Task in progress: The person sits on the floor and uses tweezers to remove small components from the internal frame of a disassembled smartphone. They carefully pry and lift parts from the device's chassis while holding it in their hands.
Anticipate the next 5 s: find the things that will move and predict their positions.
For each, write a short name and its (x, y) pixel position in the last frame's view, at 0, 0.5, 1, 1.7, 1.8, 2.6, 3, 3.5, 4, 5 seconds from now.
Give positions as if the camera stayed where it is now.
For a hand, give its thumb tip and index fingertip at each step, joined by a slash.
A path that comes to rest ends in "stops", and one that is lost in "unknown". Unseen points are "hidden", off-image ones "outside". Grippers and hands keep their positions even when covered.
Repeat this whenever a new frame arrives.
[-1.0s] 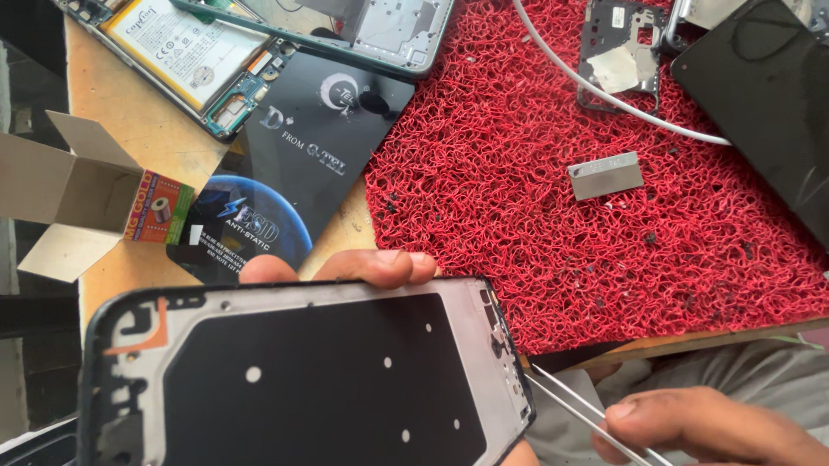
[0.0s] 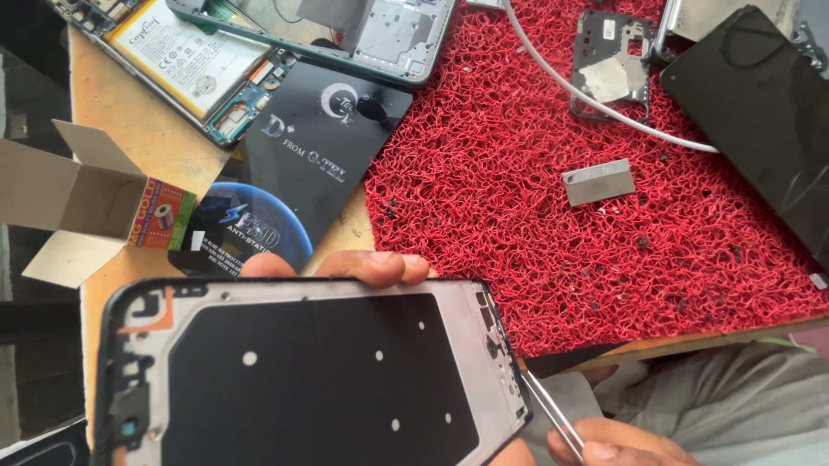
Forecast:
metal tweezers: (576, 447) (582, 437) (588, 441) (589, 443) (587, 443) (588, 439) (586, 437) (589, 435) (699, 397) outside
left hand: (248, 299)/(327, 253) (253, 309)/(284, 259) (249, 281)/(324, 242) (240, 302)/(288, 247) (240, 304)/(288, 251) (244, 307)/(276, 244) (237, 317)/(263, 248) (239, 325)/(265, 251) (231, 349)/(266, 263) unknown
right hand: (597, 447)/(576, 436) (608, 428)/(578, 427) (615, 432)/(589, 423) (620, 429)/(577, 414) (617, 442)/(582, 416) (600, 443)/(578, 407) (594, 459)/(577, 406) (602, 456)/(581, 403) (700, 420)/(679, 381) outside

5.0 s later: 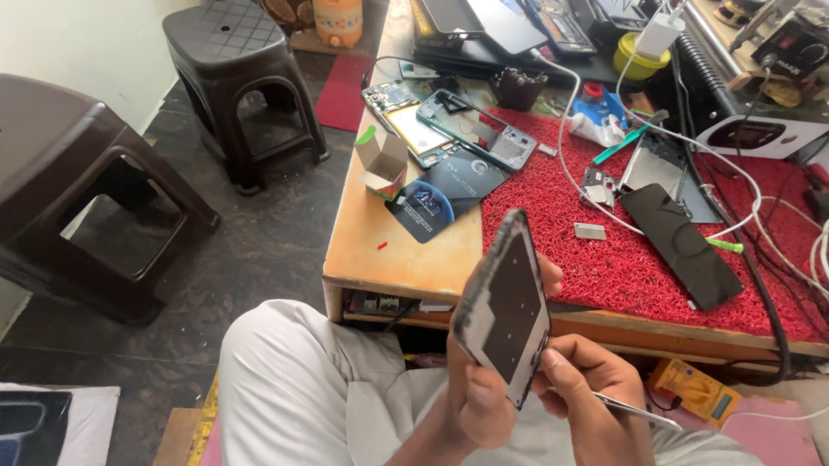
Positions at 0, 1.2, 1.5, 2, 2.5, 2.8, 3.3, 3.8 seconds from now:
smartphone chassis with black pad: (505, 308) (486, 293) (508, 291) (518, 276) (498, 219) (481, 212) (474, 223) (471, 230)
metal tweezers: (622, 406) (590, 414) (592, 411) (616, 397) (638, 315) (639, 317) (591, 315) (588, 316)
left hand: (475, 377)/(522, 259) (428, 272)/(502, 249) (460, 250)/(523, 249) (475, 236)/(539, 247) (475, 224)/(507, 197) (463, 225)/(485, 191) (457, 245)/(480, 217) (456, 254)/(488, 233)
right hand: (551, 355)/(539, 367) (546, 378)/(551, 358) (567, 397)/(557, 367) (576, 375)/(576, 358) (601, 295)/(596, 280) (586, 308)/(593, 289) (556, 302)/(569, 293) (550, 302)/(566, 289)

